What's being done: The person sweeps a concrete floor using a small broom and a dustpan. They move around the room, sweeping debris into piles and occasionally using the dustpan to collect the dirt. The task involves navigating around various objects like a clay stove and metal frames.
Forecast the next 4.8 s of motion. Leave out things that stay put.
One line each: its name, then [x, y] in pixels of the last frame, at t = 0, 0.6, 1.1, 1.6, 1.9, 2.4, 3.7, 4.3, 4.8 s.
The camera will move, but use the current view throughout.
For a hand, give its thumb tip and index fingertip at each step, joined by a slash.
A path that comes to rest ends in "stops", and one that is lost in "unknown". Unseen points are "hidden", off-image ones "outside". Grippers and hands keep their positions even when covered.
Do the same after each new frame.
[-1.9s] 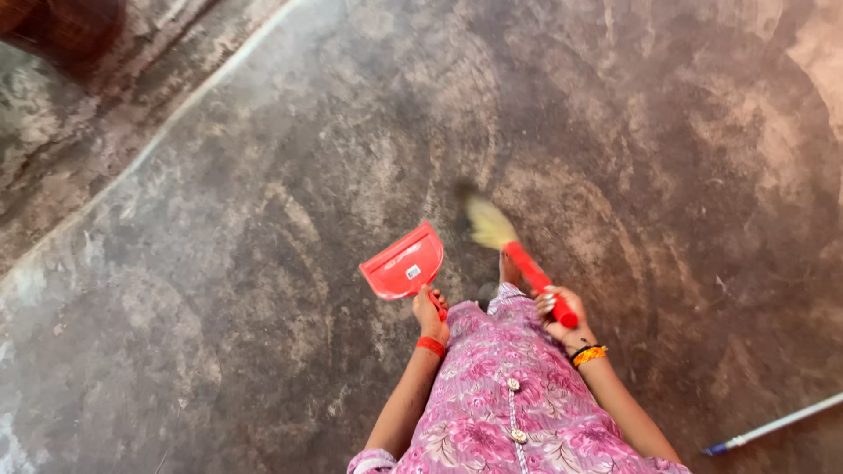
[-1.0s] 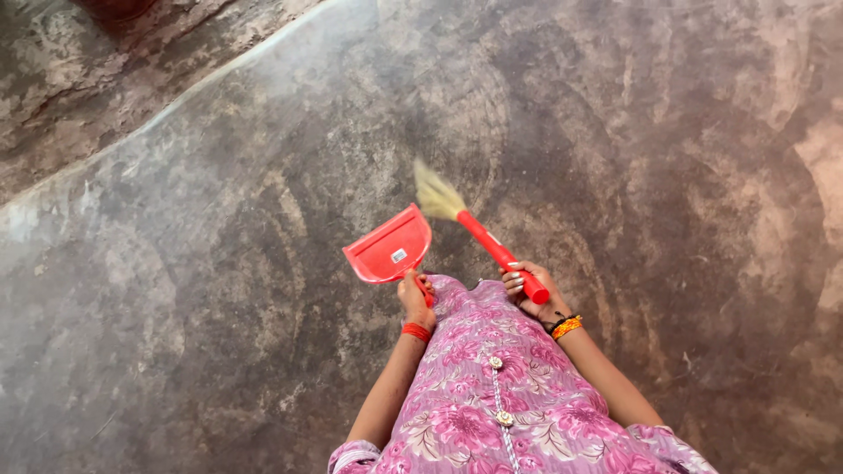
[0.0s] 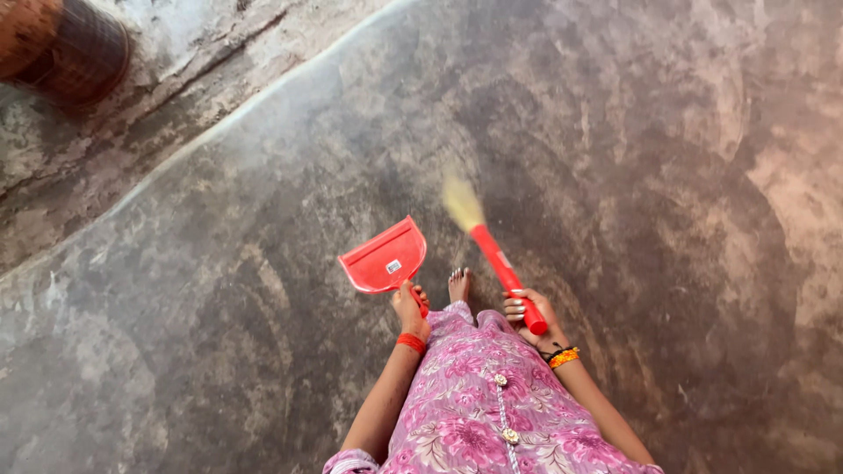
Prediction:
red plastic dustpan: [386, 259] [383, 211] [383, 207] [382, 177] [411, 140] [426, 108] [402, 30] [383, 30] [401, 3]
small grass broom with red handle: [487, 246] [591, 255] [496, 177] [534, 155] [625, 147] [519, 71] [483, 15] outside outside
left hand: [407, 279]/[409, 284] [402, 228]/[406, 234] [402, 222]/[406, 229] [402, 190]/[407, 196] [431, 156]/[432, 164] [446, 118]/[450, 126] [423, 38]/[427, 46] [403, 34]/[408, 44] [420, 9]/[425, 18]
right hand: [517, 291]/[507, 293] [569, 245]/[570, 249] [511, 223]/[503, 227] [554, 172]/[541, 178] [587, 144]/[587, 152] [555, 93]/[541, 99] [515, 23]/[507, 29] outside outside

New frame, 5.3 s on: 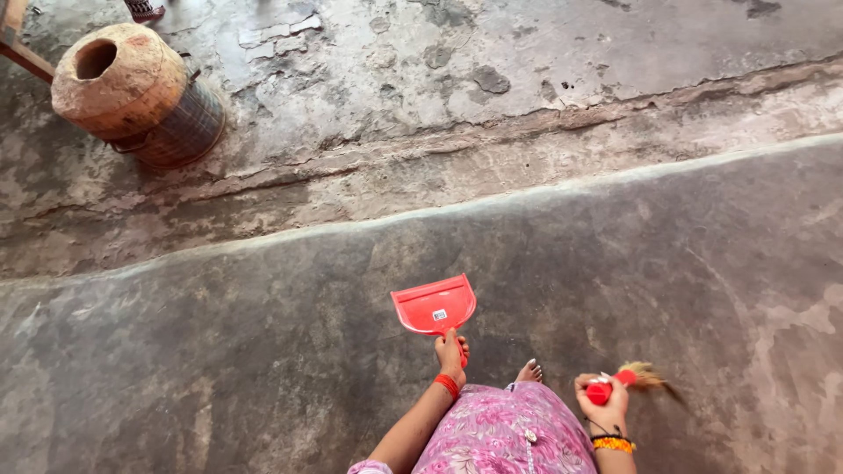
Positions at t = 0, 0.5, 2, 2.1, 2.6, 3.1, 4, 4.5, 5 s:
red plastic dustpan: [435, 307] [474, 280] [557, 160] [556, 159] [589, 172] [645, 152] [717, 133] [800, 89] outside
small grass broom with red handle: [624, 378] [580, 301] [685, 247] [698, 245] [645, 203] [768, 257] [815, 218] outside outside
left hand: [450, 322]/[454, 331] [492, 294]/[494, 302] [568, 174]/[568, 183] [569, 174]/[568, 182] [597, 187]/[597, 194] [644, 169]/[644, 175] [710, 153]/[709, 159] [795, 104]/[796, 112] [827, 119]/[824, 124]
right hand: [605, 366]/[603, 371] [618, 320]/[603, 323] [679, 250]/[670, 253] [677, 248]/[673, 253] [660, 227]/[658, 230] [728, 254]/[724, 259] [811, 242]/[797, 238] outside outside

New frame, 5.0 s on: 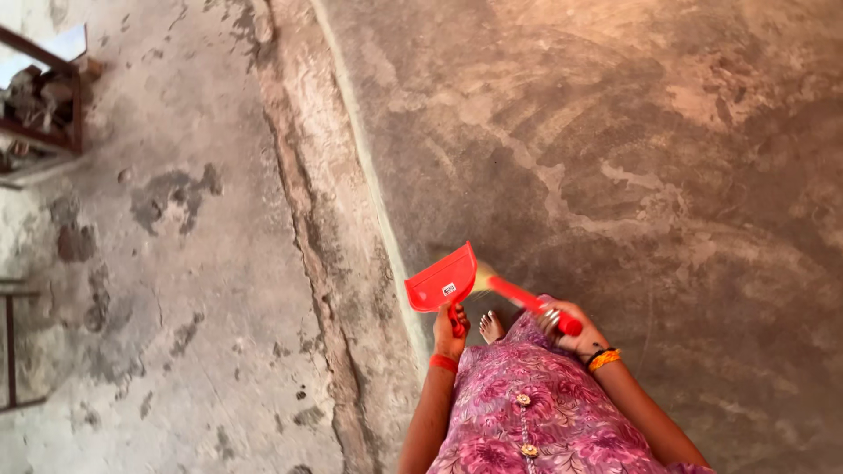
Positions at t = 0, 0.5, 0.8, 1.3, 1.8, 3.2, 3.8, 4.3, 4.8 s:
red plastic dustpan: [443, 279] [441, 247] [440, 198] [436, 169] [457, 131] [406, 56] [398, 50] [400, 17] outside
small grass broom with red handle: [504, 287] [582, 220] [505, 195] [575, 142] [556, 111] [470, 61] outside [454, 0] outside
left hand: [447, 296]/[454, 300] [449, 285]/[456, 284] [451, 246]/[456, 243] [464, 209]/[464, 207] [478, 172]/[482, 171] [428, 80]/[431, 83] [424, 65]/[427, 70] [426, 31]/[429, 37] [430, 10]/[434, 15]
right hand: [544, 301]/[541, 306] [572, 246]/[577, 253] [536, 226]/[530, 232] [589, 155]/[582, 160] [577, 148]/[574, 152] [509, 67]/[502, 76] [531, 15]/[535, 19] outside/[495, 10] outside

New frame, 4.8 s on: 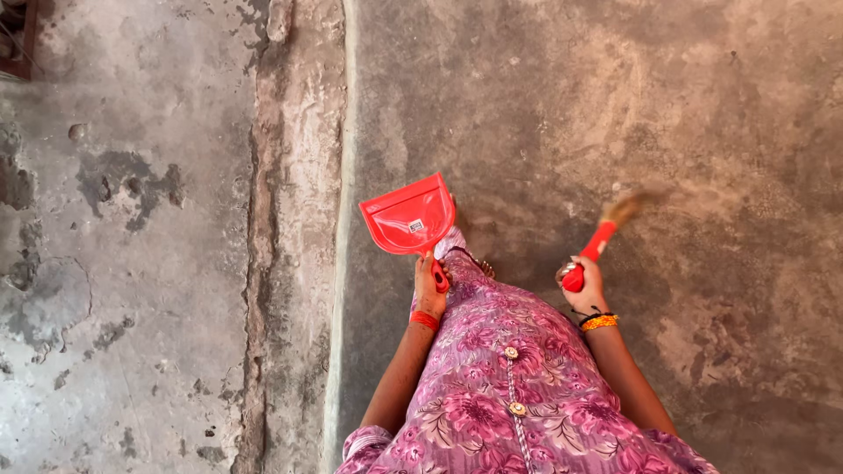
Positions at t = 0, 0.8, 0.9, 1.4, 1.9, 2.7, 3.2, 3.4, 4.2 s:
red plastic dustpan: [410, 217] [388, 123] [388, 112] [384, 91] [378, 54] outside outside outside outside
small grass broom with red handle: [602, 237] [459, 147] [484, 131] [564, 104] [440, 58] outside outside outside outside
left hand: [428, 254]/[431, 255] [406, 155]/[409, 158] [406, 148]/[409, 151] [402, 125]/[405, 128] [397, 84]/[400, 91] outside outside outside outside
right hand: [572, 251]/[575, 255] [511, 169]/[496, 179] [528, 153]/[513, 161] [526, 126]/[529, 130] [495, 72]/[478, 86] outside outside outside outside

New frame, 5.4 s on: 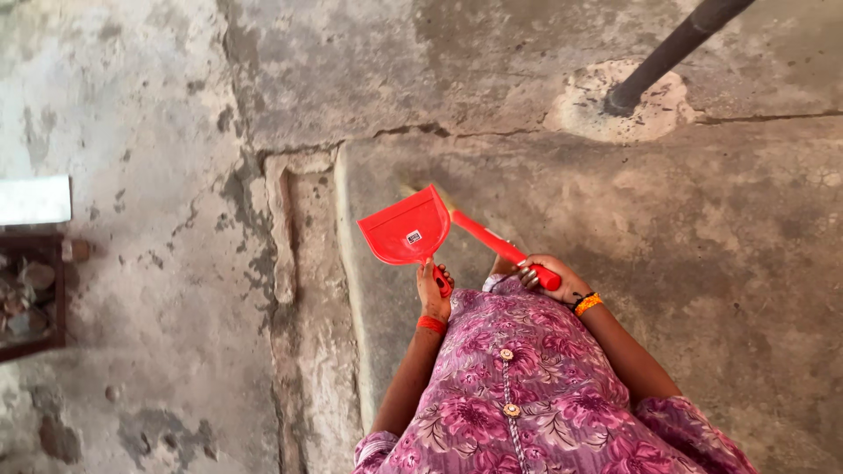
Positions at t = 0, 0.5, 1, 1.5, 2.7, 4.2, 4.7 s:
red plastic dustpan: [407, 228] [496, 161] [611, 119] [687, 133] [814, 264] outside outside
small grass broom with red handle: [477, 230] [648, 222] [684, 218] [683, 229] [754, 393] outside outside
left hand: [427, 260]/[430, 261] [497, 203]/[497, 203] [590, 150]/[588, 154] [653, 142]/[646, 147] [774, 261]/[762, 264] outside outside
right hand: [521, 262]/[515, 267] [636, 257]/[631, 257] [648, 235]/[645, 237] [658, 263]/[653, 250] [718, 400]/[714, 385] outside outside

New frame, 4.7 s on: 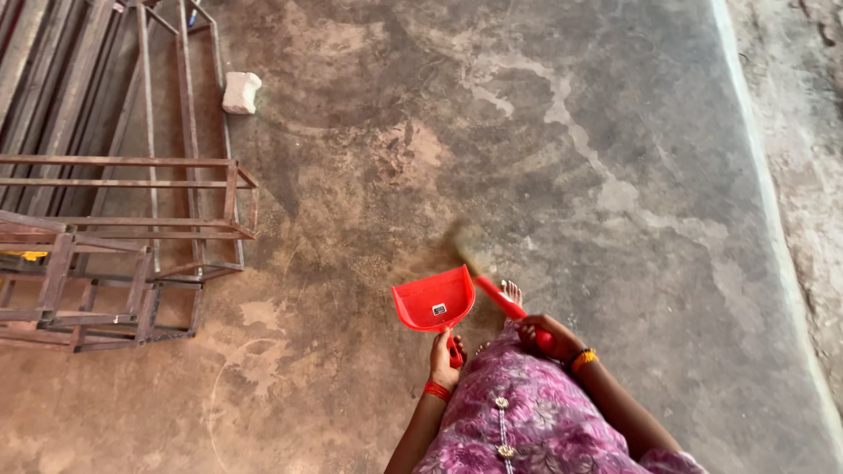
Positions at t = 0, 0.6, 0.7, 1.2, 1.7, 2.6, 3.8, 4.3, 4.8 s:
red plastic dustpan: [435, 300] [439, 239] [444, 233] [449, 214] [447, 158] [399, 119] [425, 24] outside outside
small grass broom with red handle: [491, 291] [595, 212] [620, 209] [525, 199] [541, 156] [448, 109] [476, 12] outside outside
left hand: [445, 323]/[450, 325] [451, 260]/[457, 260] [455, 257]/[460, 258] [463, 237]/[467, 240] [457, 181]/[461, 183] [410, 137]/[415, 141] [434, 39]/[437, 46] [441, 9]/[444, 16] outside
right hand: [516, 317]/[524, 319] [576, 226]/[579, 229] [581, 223]/[584, 224] [542, 221]/[542, 227] [553, 174]/[552, 180] [482, 122]/[482, 123] [507, 25]/[500, 29] outside outside

